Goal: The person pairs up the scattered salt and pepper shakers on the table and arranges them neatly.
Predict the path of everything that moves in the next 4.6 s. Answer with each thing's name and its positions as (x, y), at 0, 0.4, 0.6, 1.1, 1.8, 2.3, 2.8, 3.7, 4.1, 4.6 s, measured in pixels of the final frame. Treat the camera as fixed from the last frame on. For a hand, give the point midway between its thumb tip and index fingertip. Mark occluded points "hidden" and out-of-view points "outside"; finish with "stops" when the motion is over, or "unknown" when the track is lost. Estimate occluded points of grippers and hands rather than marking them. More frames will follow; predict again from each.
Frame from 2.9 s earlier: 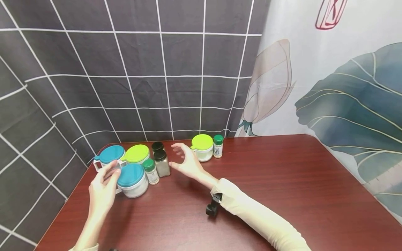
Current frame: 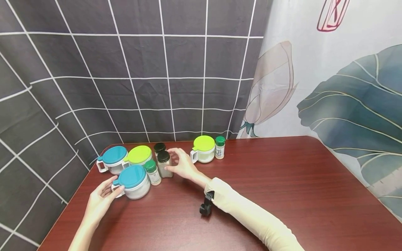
glass shaker with black cap: (165, 165) (166, 165) (167, 165) (166, 165) (167, 166) (168, 166) (168, 166) (168, 166) (170, 167) (173, 168)
left hand: (120, 182) (118, 184) (117, 186) (118, 189) (120, 190) (121, 191) (120, 189) (120, 189) (118, 190) (118, 193)

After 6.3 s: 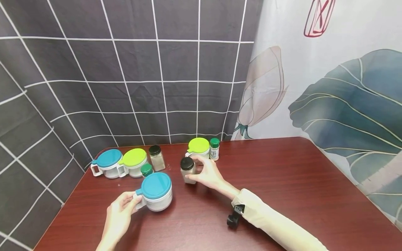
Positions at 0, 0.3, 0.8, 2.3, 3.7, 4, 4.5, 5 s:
white seasoning pot with blue lid: (157, 191) (163, 191) (171, 187) (190, 180) (205, 171) (210, 169) (215, 169) (219, 167)
glass shaker with black cap: (188, 170) (192, 171) (199, 170) (217, 168) (229, 164) (232, 164) (238, 163) (241, 162)
left hand: (142, 196) (148, 194) (157, 191) (178, 183) (193, 172) (198, 170) (204, 170) (208, 168)
right hand: (190, 169) (194, 170) (199, 170) (218, 166) (231, 162) (234, 162) (240, 161) (244, 160)

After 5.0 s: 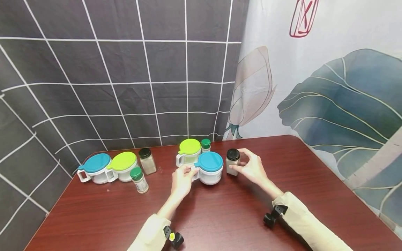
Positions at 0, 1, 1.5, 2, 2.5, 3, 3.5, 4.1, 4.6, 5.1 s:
white seasoning pot with blue lid: (210, 167) (217, 165) (220, 162) (223, 160) (226, 159) (229, 158) (230, 156) (230, 153) stops
glass shaker with black cap: (232, 162) (238, 159) (242, 156) (244, 155) (246, 153) (248, 152) stops
left hand: (200, 169) (207, 166) (211, 163) (213, 161) (217, 160) (220, 158) (222, 156) (223, 153) stops
right hand: (235, 160) (242, 156) (245, 154) (247, 152) (249, 150) (252, 150) stops

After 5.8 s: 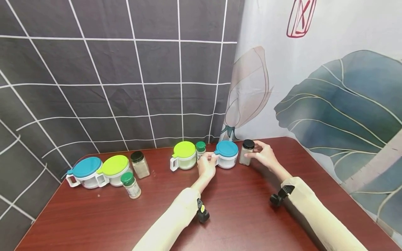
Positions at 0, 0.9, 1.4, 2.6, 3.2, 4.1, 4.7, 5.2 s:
left hand: (219, 155) (223, 155) (223, 155) (224, 155) (221, 157) (213, 160) (202, 161) (192, 157)
right hand: (250, 149) (251, 148) (251, 148) (254, 146) (258, 145) (256, 150) (244, 154) (230, 154)

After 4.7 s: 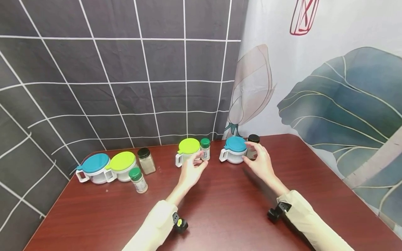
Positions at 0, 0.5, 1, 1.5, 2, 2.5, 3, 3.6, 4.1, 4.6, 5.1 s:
left hand: (207, 157) (197, 154) (190, 155) (182, 157) (176, 154) (169, 153) (157, 153) (143, 156) (137, 156) (129, 157) (122, 160)
right hand: (247, 150) (234, 151) (221, 153) (209, 155) (200, 156) (191, 156) (183, 157) (170, 159) (164, 159) (161, 159) (156, 160)

